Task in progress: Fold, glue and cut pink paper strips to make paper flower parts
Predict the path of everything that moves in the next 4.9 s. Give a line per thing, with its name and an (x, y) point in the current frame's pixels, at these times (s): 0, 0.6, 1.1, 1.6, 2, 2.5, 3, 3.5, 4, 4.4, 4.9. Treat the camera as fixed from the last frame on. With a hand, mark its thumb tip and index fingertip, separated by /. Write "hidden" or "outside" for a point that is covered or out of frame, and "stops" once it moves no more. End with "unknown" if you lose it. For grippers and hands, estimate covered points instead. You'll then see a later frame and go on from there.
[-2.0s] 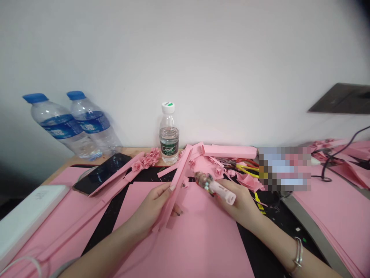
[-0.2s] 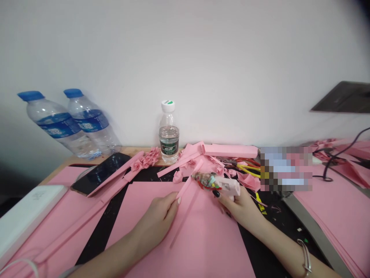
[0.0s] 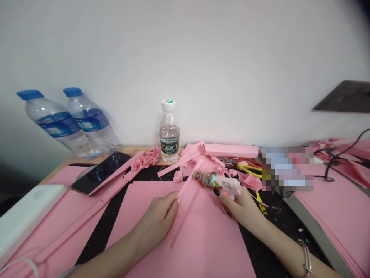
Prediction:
folded pink paper strip: (183, 195) (182, 194) (183, 195) (183, 195) (184, 196) (184, 196) (185, 196) (186, 196) (185, 196) (184, 196) (174, 183)
hot glue gun: (219, 184) (219, 184) (219, 184) (222, 182) (226, 175) (224, 182) (229, 173) (233, 169) (231, 169) (227, 173) (214, 184)
left hand: (179, 198)/(175, 212) (178, 197)/(175, 213) (178, 198)/(177, 213) (179, 199)/(177, 213) (179, 200)/(176, 214) (179, 199)/(176, 213) (179, 199)/(177, 213) (179, 199)/(177, 214) (179, 199)/(178, 215) (179, 199)/(176, 215) (170, 187)/(168, 200)
right hand: (217, 193)/(221, 201) (212, 195)/(212, 194) (213, 195)/(212, 193) (215, 190)/(212, 186) (221, 183)/(216, 177) (218, 190)/(212, 185) (223, 181)/(217, 175) (225, 176)/(221, 172) (223, 180)/(217, 171) (221, 183)/(213, 173) (220, 194)/(212, 181)

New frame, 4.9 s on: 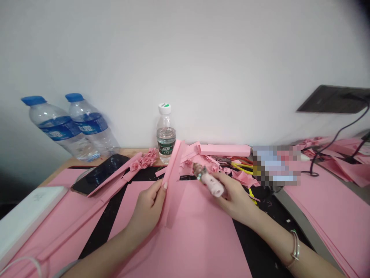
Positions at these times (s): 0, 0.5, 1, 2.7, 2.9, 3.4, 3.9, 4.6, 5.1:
folded pink paper strip: (171, 181) (170, 178) (172, 181) (173, 183) (173, 182) (182, 194) (186, 200) (187, 200) (184, 193)
hot glue gun: (209, 181) (199, 204) (199, 204) (199, 204) (199, 204) (200, 206) (203, 206) (203, 202) (203, 195)
long clear glue stick: hidden hidden hidden hidden (309, 113) (290, 180) (266, 267) (260, 268) (301, 266)
left hand: (167, 184)/(166, 197) (165, 184)/(165, 197) (167, 185)/(175, 188) (167, 186)/(170, 197) (167, 185)/(170, 194) (180, 195)/(179, 208) (184, 200)/(184, 212) (188, 200)/(196, 207) (187, 190)/(192, 196)
right hand: (214, 190)/(206, 179) (246, 148)/(239, 145) (244, 144)/(244, 141) (260, 131)/(257, 129) (276, 127)/(270, 117) unknown

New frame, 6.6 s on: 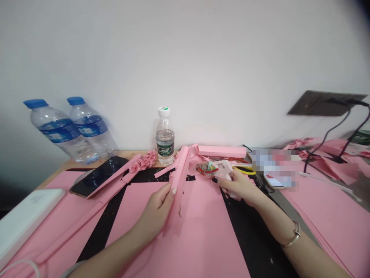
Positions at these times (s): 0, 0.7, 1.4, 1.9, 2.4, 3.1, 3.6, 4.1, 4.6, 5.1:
folded pink paper strip: (177, 188) (172, 186) (177, 188) (181, 194) stops
hot glue gun: (217, 170) (214, 175) (216, 178) (217, 177) (217, 175) (219, 173) (221, 170) (225, 168) (219, 174) (213, 183)
long clear glue stick: (292, 175) (290, 191) (288, 198) (290, 198) (289, 196) (290, 196) (291, 196) (292, 197) (288, 198) (284, 198)
left hand: (178, 187)/(179, 199) (170, 186)/(169, 198) (171, 192)/(171, 203) (176, 197)/(172, 211) (176, 199)/(174, 211) stops
right hand: (214, 180)/(220, 185) (210, 183)/(216, 190) (210, 185)/(213, 193) (211, 182)/(216, 199) (213, 182)/(215, 194) (215, 180)/(218, 195) (216, 178)/(217, 191) (218, 176)/(220, 189) (215, 181)/(220, 195) (212, 190)/(217, 200)

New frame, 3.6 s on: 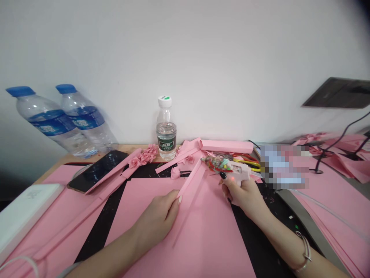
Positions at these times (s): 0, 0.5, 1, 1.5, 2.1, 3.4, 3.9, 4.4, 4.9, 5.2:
hot glue gun: (227, 167) (231, 165) (225, 171) (219, 180) (229, 167) (217, 184) (214, 187) (217, 183) stops
long clear glue stick: (309, 198) (311, 200) (307, 201) (303, 201) (307, 205) (299, 206) stops
left hand: (178, 199)/(178, 211) (178, 198)/(179, 210) (178, 198)/(178, 210) (179, 197)/(178, 209) (179, 199)/(178, 211) (178, 197)/(176, 210) (178, 197)/(176, 210) (178, 197)/(177, 210) (181, 199)/(190, 195) (180, 198)/(183, 205)
right hand: (222, 176)/(223, 189) (224, 173)/(226, 187) (221, 179)/(226, 194) (218, 188)/(223, 200) (223, 177)/(229, 192) (216, 191)/(216, 197) (214, 193)/(213, 200) (216, 189)/(217, 196) (218, 186)/(224, 197) (218, 187)/(222, 199)

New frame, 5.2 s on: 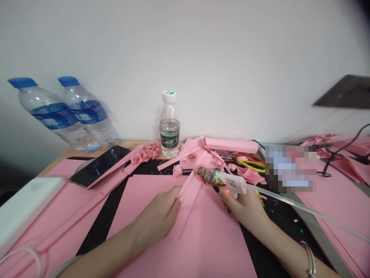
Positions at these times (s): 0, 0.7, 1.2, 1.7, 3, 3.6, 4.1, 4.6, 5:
folded pink paper strip: (189, 189) (190, 187) (190, 185) (192, 177) (193, 176) (195, 175) (198, 175) (197, 173) (198, 171)
hot glue gun: (222, 180) (220, 182) (219, 184) (216, 188) (217, 186) (215, 189) (211, 193) (218, 185) (217, 185)
left hand: (181, 197)/(184, 204) (180, 194)/(171, 211) (179, 195)/(174, 208) (178, 197)/(176, 206) (180, 194)/(171, 210) stops
right hand: (221, 187)/(225, 199) (219, 188)/(218, 194) (219, 191)/(219, 197) (217, 195)/(219, 204) (216, 194)/(217, 198) (216, 197)/(221, 202) (215, 197)/(219, 204) (217, 193)/(217, 197) (217, 192)/(216, 194)

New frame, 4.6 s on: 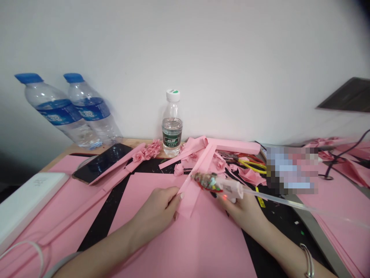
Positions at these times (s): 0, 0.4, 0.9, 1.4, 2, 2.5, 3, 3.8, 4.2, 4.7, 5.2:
folded pink paper strip: (198, 172) (200, 171) (205, 169) (199, 168) (200, 168) (200, 166) (198, 168) (199, 167) (203, 165) (201, 164) (200, 166)
hot glue gun: (219, 185) (219, 185) (219, 184) (211, 194) (210, 195) (214, 191) (211, 198) (231, 177) (231, 174) (225, 184) (214, 197)
long clear glue stick: (305, 208) (306, 213) (306, 211) (303, 221) (303, 229) (303, 222) (302, 225) (314, 226) (315, 221) (313, 207) (307, 240)
left hand: (182, 194)/(173, 209) (183, 194)/(175, 208) (184, 196)/(179, 209) (184, 192)/(175, 203) (179, 195)/(183, 205) (184, 195)/(185, 203) (184, 193)/(186, 200) (178, 198)/(183, 203) (178, 197)/(183, 203) (181, 196)/(185, 202) (189, 191)/(188, 203)
right hand: (218, 193)/(218, 197) (218, 192)/(217, 194) (218, 194)/(219, 199) (216, 198)/(220, 204) (214, 198)/(218, 205) (215, 197)/(219, 204) (212, 202)/(221, 211) (225, 184)/(224, 184) (226, 181)/(225, 186) (222, 190)/(225, 196) (214, 200)/(220, 206)

